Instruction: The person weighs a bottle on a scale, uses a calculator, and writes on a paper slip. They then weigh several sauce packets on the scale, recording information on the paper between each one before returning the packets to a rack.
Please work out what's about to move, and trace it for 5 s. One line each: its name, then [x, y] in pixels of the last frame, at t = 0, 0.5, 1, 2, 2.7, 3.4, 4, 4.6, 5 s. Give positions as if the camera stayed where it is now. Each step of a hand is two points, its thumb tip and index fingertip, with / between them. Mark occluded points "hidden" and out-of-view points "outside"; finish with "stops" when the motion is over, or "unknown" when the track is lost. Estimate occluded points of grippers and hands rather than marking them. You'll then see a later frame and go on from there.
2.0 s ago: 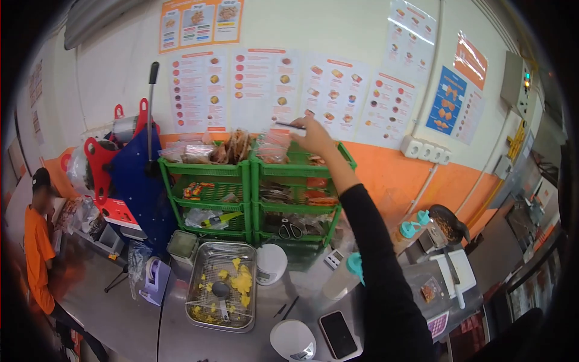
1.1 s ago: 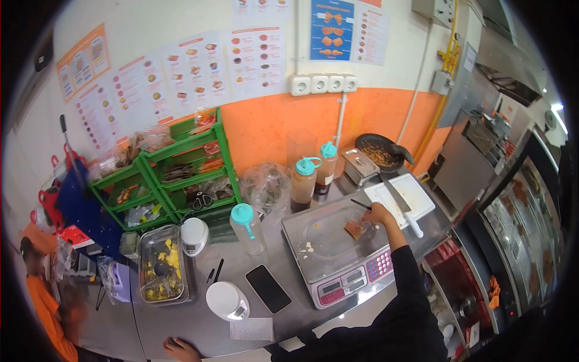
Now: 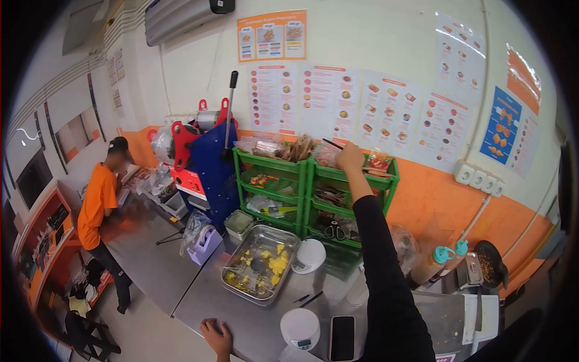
black pen: [333, 144] [305, 130] [266, 145] [274, 135] [325, 251] [457, 306] [460, 298] [277, 130] [278, 126]
small bunch of dark sauce packets: hidden hidden [278, 146] [272, 146] [316, 253] [457, 311] [452, 317] [457, 314] [457, 314]
left hand: [222, 325]/[215, 322] [220, 323]/[210, 317] [221, 302]/[217, 295] [264, 153]/[264, 148] [306, 238]/[310, 237] [297, 342]/[302, 333] [255, 313]/[257, 302] [249, 146]/[253, 129] [255, 149]/[259, 138]
right hand: [340, 153]/[346, 151] [303, 140]/[312, 137] [267, 156]/[274, 147] [274, 142]/[278, 136] [333, 258]/[330, 245] [463, 312]/[466, 311] [448, 315]/[468, 299] [270, 139]/[281, 146] [271, 134]/[283, 138]

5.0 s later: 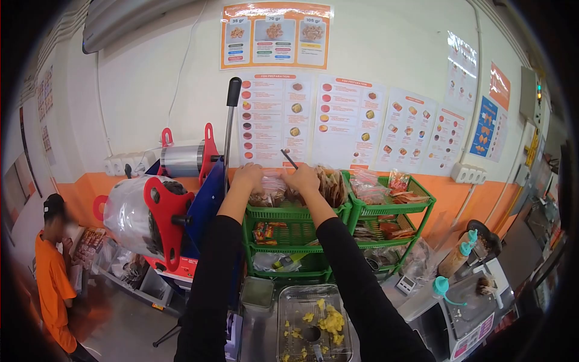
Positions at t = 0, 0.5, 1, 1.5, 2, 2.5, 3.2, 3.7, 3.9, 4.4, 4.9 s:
black pen: [289, 159] [302, 153] [366, 128] [522, 252] [503, 293] [494, 301] [507, 296] [528, 315] [493, 345] outside outside
large bunch of brown sauce packets: [268, 191] [267, 187] [263, 169] [392, 224] [484, 303] [463, 302] stops
bunch of brown sauce packets: [294, 191] [296, 177] [337, 152] [496, 268] [487, 300] [473, 308] [480, 308] stops
left hand: [260, 195]/[259, 178] [260, 185]/[261, 175] [254, 160]/[252, 155] [400, 215]/[405, 210] [492, 301]/[495, 296] [471, 301]/[474, 295] [480, 315]/[485, 290] [463, 353]/[465, 345] outside outside outside
right hand: [282, 171]/[297, 175] [298, 164]/[301, 167] [354, 139]/[355, 139] [514, 260]/[514, 259] [501, 295]/[501, 292] [491, 305]/[491, 300] [502, 300]/[505, 291] [531, 306]/[516, 315] [492, 339]/[477, 355] outside outside

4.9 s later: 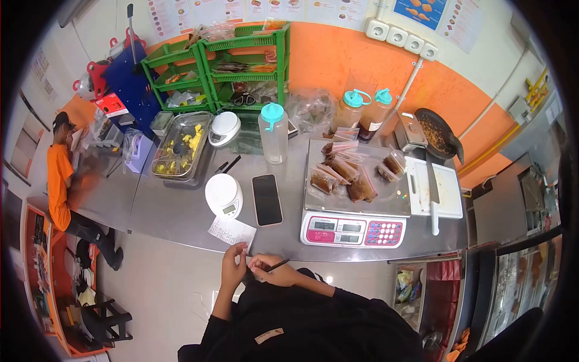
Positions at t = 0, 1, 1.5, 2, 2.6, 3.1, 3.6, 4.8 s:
black pen: [276, 266] [258, 236] [256, 238] [259, 237] [261, 238] [260, 237] [261, 237] [264, 235]
left hand: [245, 254]/[244, 242] [256, 273]/[251, 255] stops
right hand: [253, 269]/[252, 267] [241, 239]/[251, 240] [240, 240]/[250, 240] [242, 240]/[251, 240] [243, 238]/[252, 239] [245, 238]/[253, 239] [246, 236]/[254, 238] [247, 233]/[254, 236]

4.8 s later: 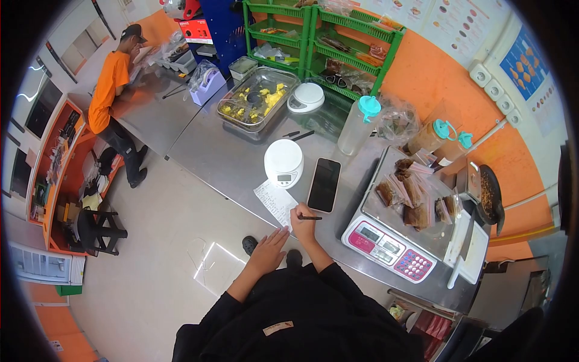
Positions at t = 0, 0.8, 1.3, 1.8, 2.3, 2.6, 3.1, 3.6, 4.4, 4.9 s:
black pen: [309, 218] [439, 244] [433, 213] [436, 218] [434, 216] [430, 211] [451, 205] [342, 34] outside outside
large bunch of brown sauce packets: [401, 183] [401, 183] [402, 188] [398, 182] [398, 186] [403, 183] [324, 30] outside [265, 0] outside
bunch of brown sauce packets: [417, 214] [417, 214] [420, 217] [421, 218] [420, 218] [416, 212] [430, 202] [325, 51] outside outside
right hand: [293, 209]/[299, 215] [435, 222]/[436, 222] [427, 219]/[430, 222] [428, 223]/[431, 224] [427, 220]/[430, 221] [425, 217]/[427, 217] [439, 206]/[446, 206] [317, 39]/[324, 40] outside outside

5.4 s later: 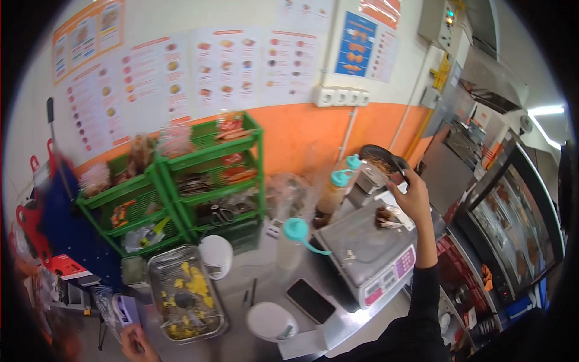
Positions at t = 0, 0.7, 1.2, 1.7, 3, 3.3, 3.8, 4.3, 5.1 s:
black pen: [399, 170] [382, 207] [401, 181] [121, 143] [243, 196] [225, 200] [219, 217] [143, 239] [292, 342]
small bunch of dark sauce packets: [387, 218] [386, 219] [394, 197] [125, 184] hidden hidden hidden hidden hidden
black-handled scissors: [221, 214] [221, 214] [221, 214] [221, 214] [221, 214] [222, 217] [214, 224] [149, 240] [153, 238]
left hand: [135, 328]/[132, 324] outside outside outside [158, 342]/[150, 340] [158, 340]/[151, 341] [158, 339]/[151, 340] [159, 337]/[152, 340] [166, 348]/[156, 345]
right hand: [391, 185]/[397, 179] [387, 220]/[387, 210] [402, 194]/[403, 192] [124, 176]/[140, 167] [231, 206]/[241, 194] [217, 217]/[235, 196] [215, 232]/[230, 222] [153, 251]/[159, 234] [301, 350]/[297, 337]

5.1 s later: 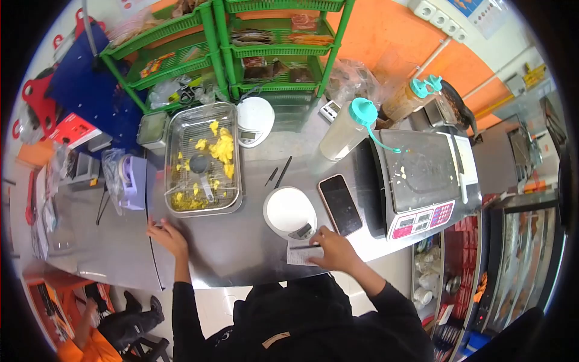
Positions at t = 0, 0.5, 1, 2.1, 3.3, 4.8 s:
black pen: [305, 246] [331, 269] [303, 255] [289, 250] [291, 250] [299, 245]
white paper slip: [304, 254] [314, 254] [280, 261] [266, 264] stops
left hand: [164, 221]/[153, 217] [289, 264]/[295, 258] [259, 254]/[253, 247] [262, 271]/[248, 265] [280, 281]/[247, 263] [283, 276]/[265, 262]
right hand: [311, 261]/[313, 243] [342, 265]/[338, 261] [302, 266]/[306, 260] [258, 252]/[256, 249] [268, 259]/[271, 260] [273, 246]/[283, 250]

